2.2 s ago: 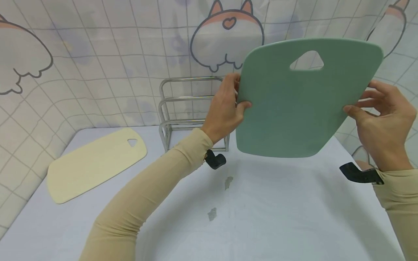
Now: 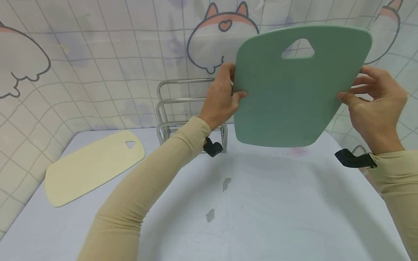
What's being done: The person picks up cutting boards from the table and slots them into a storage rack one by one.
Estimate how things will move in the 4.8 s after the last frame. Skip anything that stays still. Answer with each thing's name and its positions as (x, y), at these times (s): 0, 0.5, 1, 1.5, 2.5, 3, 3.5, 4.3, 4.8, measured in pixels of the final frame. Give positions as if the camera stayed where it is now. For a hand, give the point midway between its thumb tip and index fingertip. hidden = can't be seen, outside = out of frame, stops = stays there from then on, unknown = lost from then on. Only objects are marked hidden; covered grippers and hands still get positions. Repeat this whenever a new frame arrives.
green cutting board: (295, 88) (293, 90) (292, 89) (289, 90) (284, 87) (284, 85) (284, 83) (281, 81) (280, 80)
left hand: (241, 83) (241, 84) (241, 83) (240, 82) (237, 79) (237, 77) (238, 74) (235, 73) (235, 71)
right hand: (341, 81) (338, 83) (337, 81) (334, 82) (327, 80) (326, 78) (327, 77) (323, 76) (321, 74)

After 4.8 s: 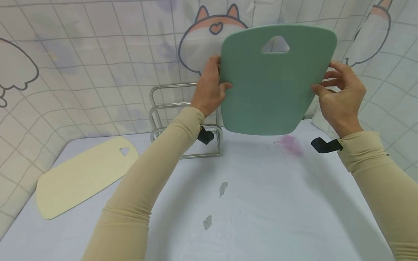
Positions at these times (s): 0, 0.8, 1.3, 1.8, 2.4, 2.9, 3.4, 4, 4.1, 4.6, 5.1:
green cutting board: (273, 82) (268, 80) (264, 79) (262, 78) (258, 78) (254, 78) (249, 78) (244, 77) (243, 76) (237, 76) (233, 77)
left hand: (227, 74) (223, 74) (220, 73) (218, 72) (215, 72) (211, 72) (207, 72) (202, 70) (201, 70) (194, 69) (191, 69)
right hand: (314, 75) (310, 72) (305, 71) (303, 70) (298, 71) (294, 70) (288, 69) (285, 69) (283, 69) (277, 69) (273, 70)

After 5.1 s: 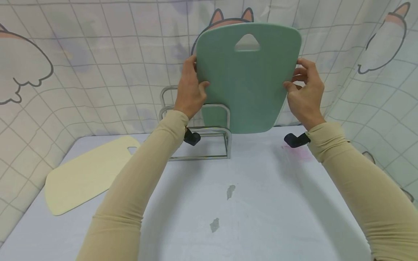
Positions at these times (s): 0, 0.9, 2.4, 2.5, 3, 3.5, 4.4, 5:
green cutting board: (246, 80) (243, 80) (229, 80) (229, 81) (226, 81) (223, 81) (219, 82) (214, 83)
left hand: (203, 71) (200, 72) (186, 72) (186, 72) (183, 73) (182, 73) (176, 73) (171, 74)
right hand: (286, 74) (284, 74) (270, 74) (269, 74) (266, 75) (265, 75) (259, 76) (254, 75)

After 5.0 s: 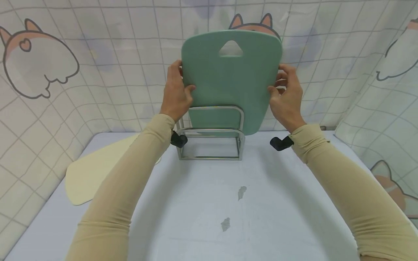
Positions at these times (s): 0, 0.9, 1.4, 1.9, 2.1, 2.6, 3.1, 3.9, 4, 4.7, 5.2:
green cutting board: (231, 85) (227, 85) (223, 86) (220, 87) (220, 87) (218, 87) (217, 88) (215, 88) (214, 88) (212, 88) (211, 89)
left hand: (189, 75) (186, 76) (182, 76) (180, 77) (180, 77) (178, 77) (177, 77) (175, 78) stops
right hand: (270, 79) (266, 79) (263, 80) (260, 80) (259, 80) (257, 80) (256, 81) (254, 82) (253, 82) (251, 81) (249, 81)

